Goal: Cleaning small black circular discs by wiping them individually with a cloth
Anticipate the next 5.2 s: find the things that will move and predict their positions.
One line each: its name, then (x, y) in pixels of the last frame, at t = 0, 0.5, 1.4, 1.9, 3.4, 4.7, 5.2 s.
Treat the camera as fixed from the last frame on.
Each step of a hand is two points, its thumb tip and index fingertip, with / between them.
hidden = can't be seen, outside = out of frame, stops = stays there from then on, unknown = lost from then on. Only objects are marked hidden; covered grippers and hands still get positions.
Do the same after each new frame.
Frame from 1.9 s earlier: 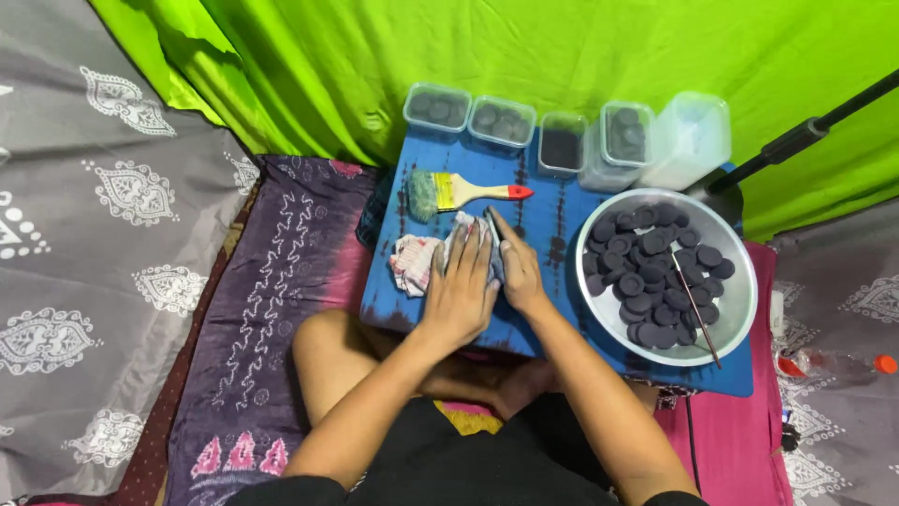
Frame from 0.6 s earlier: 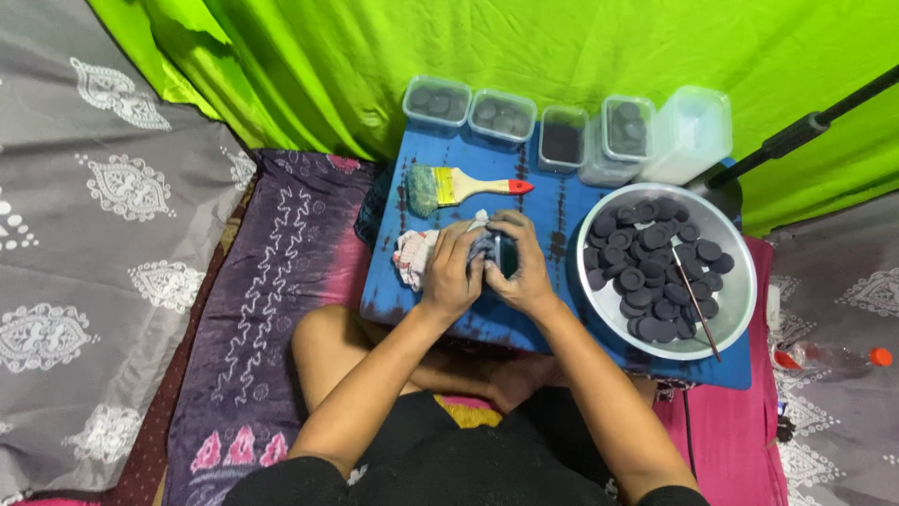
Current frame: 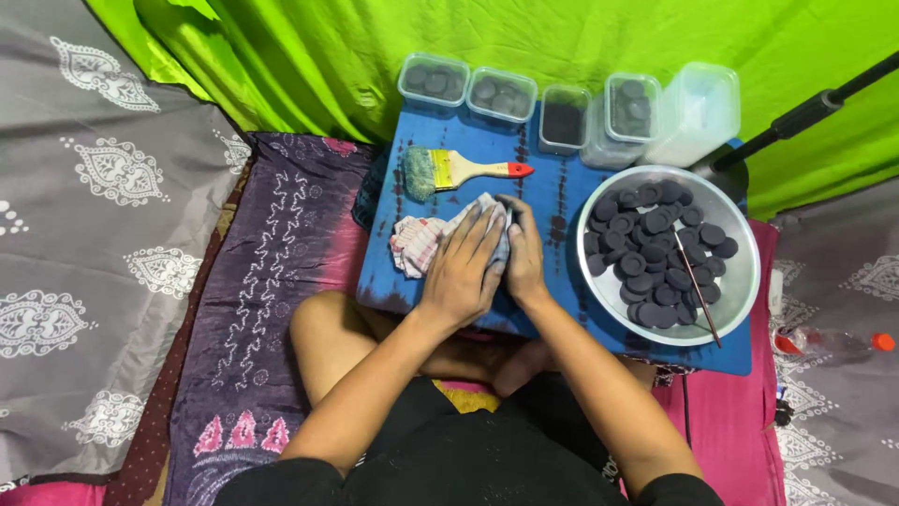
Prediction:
left hand: (501, 259)/(505, 217) (501, 263)/(503, 218) (491, 267)/(500, 226) (490, 263)/(501, 224) (500, 241)/(505, 203) (503, 257)/(502, 214) (499, 240)/(501, 198)
right hand: (516, 225)/(502, 194) (517, 228)/(498, 201) (496, 274)/(510, 207) (493, 274)/(510, 208) (489, 275)/(507, 215) (515, 225)/(507, 187) (516, 223)/(511, 189)

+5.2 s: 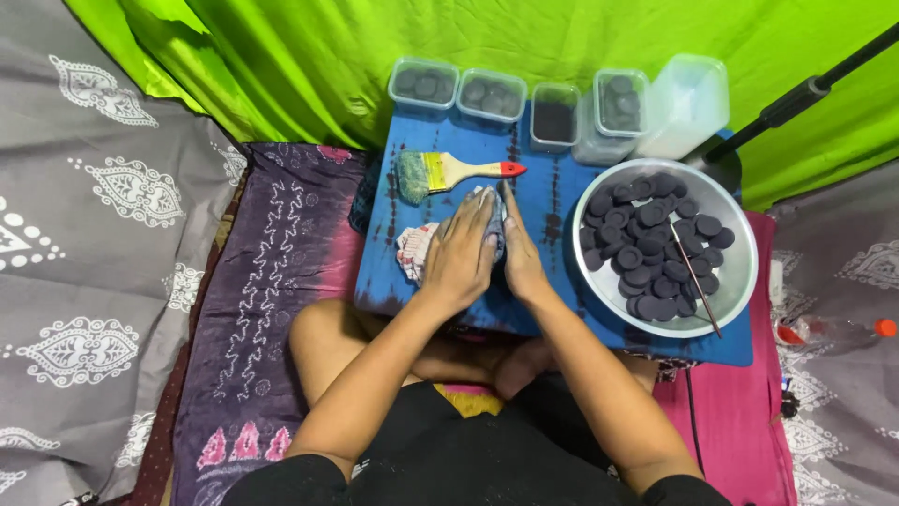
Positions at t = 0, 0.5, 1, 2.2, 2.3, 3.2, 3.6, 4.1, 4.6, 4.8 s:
left hand: (493, 237)/(493, 195) (498, 246)/(496, 207) (498, 269)/(504, 227) (494, 247)/(494, 212) (501, 250)/(500, 208) (498, 255)/(498, 207) (503, 265)/(500, 218) (505, 271)/(502, 221) (506, 282)/(507, 223) (505, 269)/(510, 224)
right hand: (510, 220)/(504, 187) (513, 220)/(505, 186) (515, 222)/(505, 187) (499, 264)/(495, 218) (510, 257)/(508, 210) (515, 247)/(509, 211) (517, 244)/(508, 207) (517, 241)/(509, 204) stops

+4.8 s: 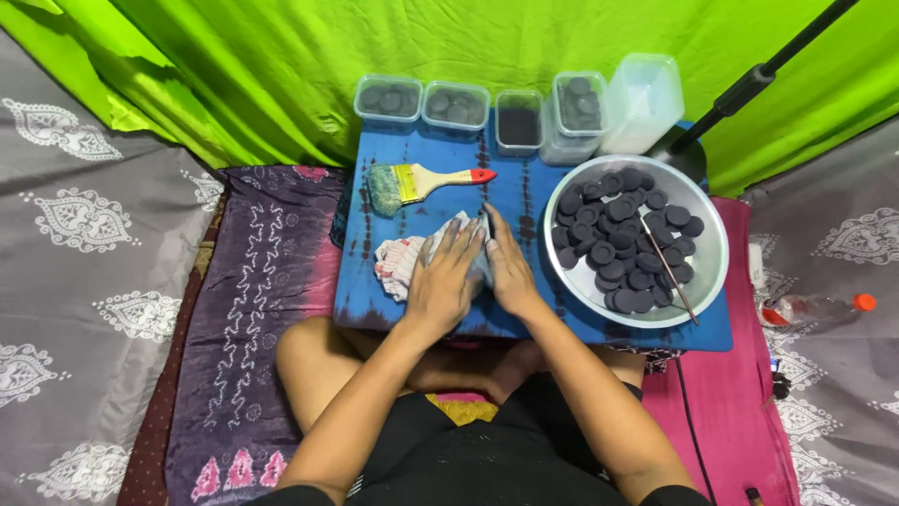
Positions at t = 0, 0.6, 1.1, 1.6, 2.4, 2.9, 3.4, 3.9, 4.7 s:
left hand: (482, 274)/(483, 230) (471, 239)/(466, 199) (480, 248)/(473, 201) (479, 241)/(474, 197) (474, 237)/(470, 220) (477, 233)/(470, 223) (479, 275)/(483, 250) (478, 246)/(478, 204) (488, 272)/(489, 228)
right hand: (494, 243)/(486, 205) (494, 245)/(486, 207) (498, 243)/(487, 207) (499, 242)/(490, 207) (499, 246)/(488, 209) (500, 248)/(487, 212) (484, 281)/(477, 227) (495, 266)/(484, 207) (505, 236)/(487, 212)

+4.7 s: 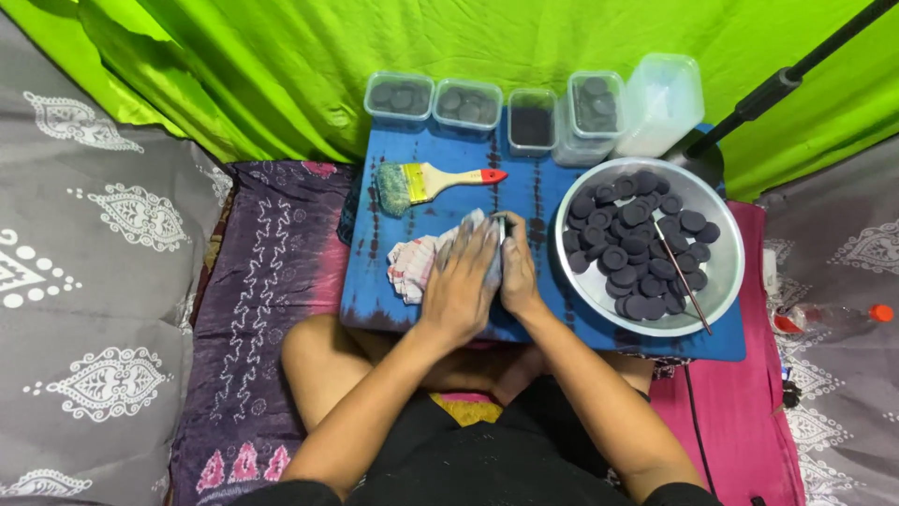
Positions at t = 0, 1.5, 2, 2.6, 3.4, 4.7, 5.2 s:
white and red checked cloth: (423, 261) (413, 266) (413, 266) (413, 266) (482, 243) (531, 264) (520, 256)
clear lidded tub of black discs: (496, 253) (490, 242) (478, 241) (450, 265) (415, 249) (450, 255) (447, 257)
left hand: (496, 274)/(499, 230) (478, 244)/(476, 205) (467, 259)/(457, 216) (462, 289)/(436, 204) (436, 262)/(389, 222) (441, 259)/(448, 218) (435, 262)/(447, 221)
right hand: (515, 237)/(496, 212) (516, 236)/(506, 206) (479, 249)/(506, 192) (474, 229)/(446, 219) (483, 240)/(486, 216) (470, 243)/(453, 233) (463, 269)/(445, 253)

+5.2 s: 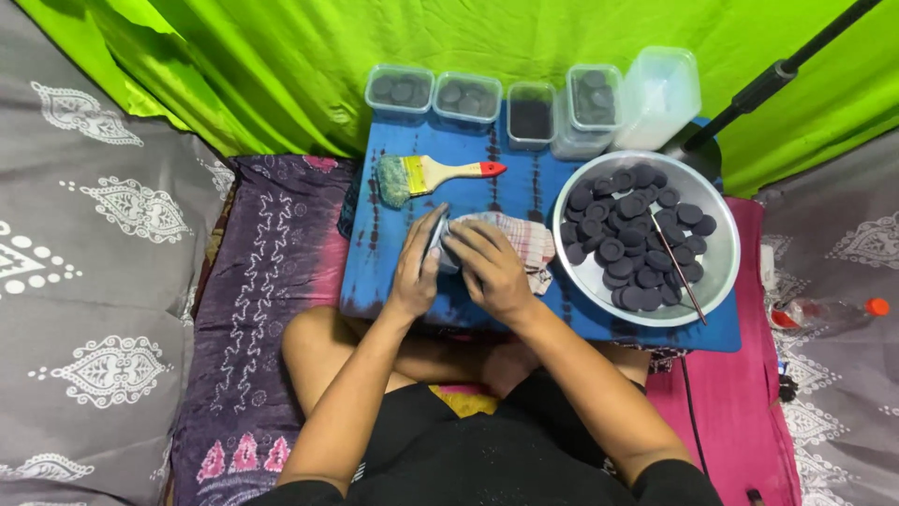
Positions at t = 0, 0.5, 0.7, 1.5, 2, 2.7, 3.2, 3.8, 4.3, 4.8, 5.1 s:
clear lidded tub of black discs: (445, 245) (445, 247) (448, 244) (434, 253) (432, 253) (431, 258) (431, 255) (440, 248) (433, 260) (435, 264) (432, 272)
left hand: (434, 248)/(447, 209) (436, 249)/(445, 207) (437, 252)/(448, 210) (422, 275)/(424, 233) (425, 268)/(425, 232) (425, 267)/(427, 230) (424, 267)/(427, 230) (451, 259)/(439, 213) (442, 289)/(427, 228) (443, 292)/(435, 236) (435, 296)/(435, 236)
right hand: (461, 256)/(444, 239) (460, 255)/(442, 239) (466, 244)/(452, 224) (445, 286)/(431, 268) (442, 282)/(430, 269) (454, 253)/(438, 232) (449, 246)/(439, 222) (454, 244)/(448, 216) (446, 268)/(436, 238) (452, 260)/(442, 237) (440, 271)/(433, 243)

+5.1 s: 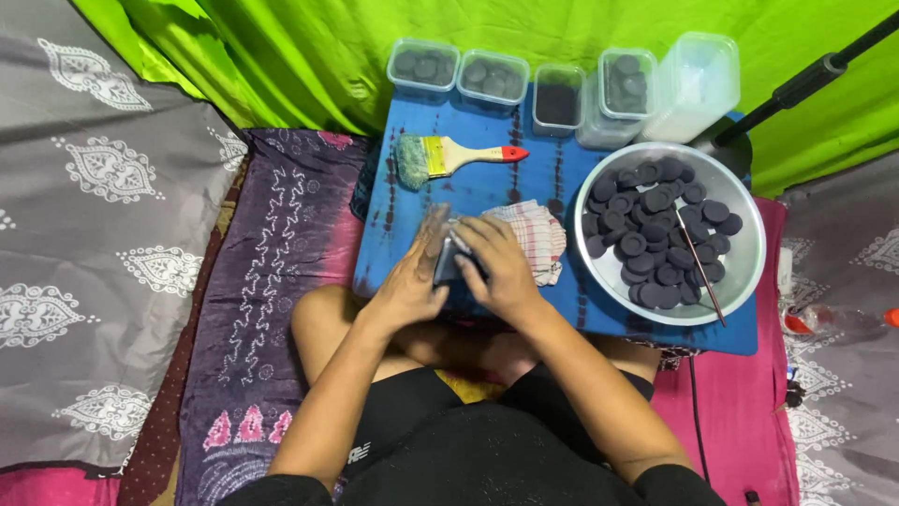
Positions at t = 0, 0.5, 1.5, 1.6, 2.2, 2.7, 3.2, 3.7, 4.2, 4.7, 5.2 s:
clear lidded tub of black discs: (449, 257) (434, 249) (445, 243) (439, 244) (421, 250) (452, 234) stops
left hand: (451, 282)/(455, 220) (440, 264)/(432, 220) (448, 271)/(439, 215) (439, 268)/(437, 214) (409, 253)/(399, 220) (464, 274)/(433, 200) (468, 272)/(448, 189) (463, 272)/(446, 187) stops
right hand: (458, 256)/(452, 228) (448, 265)/(433, 230) (452, 263)/(443, 247) (458, 260)/(449, 239) (464, 250)/(448, 227) (480, 220)/(471, 203) (470, 215)/(463, 207) (465, 210)/(462, 205) (454, 227)/(454, 227) (450, 221)/(445, 204) (455, 208)/(459, 203)

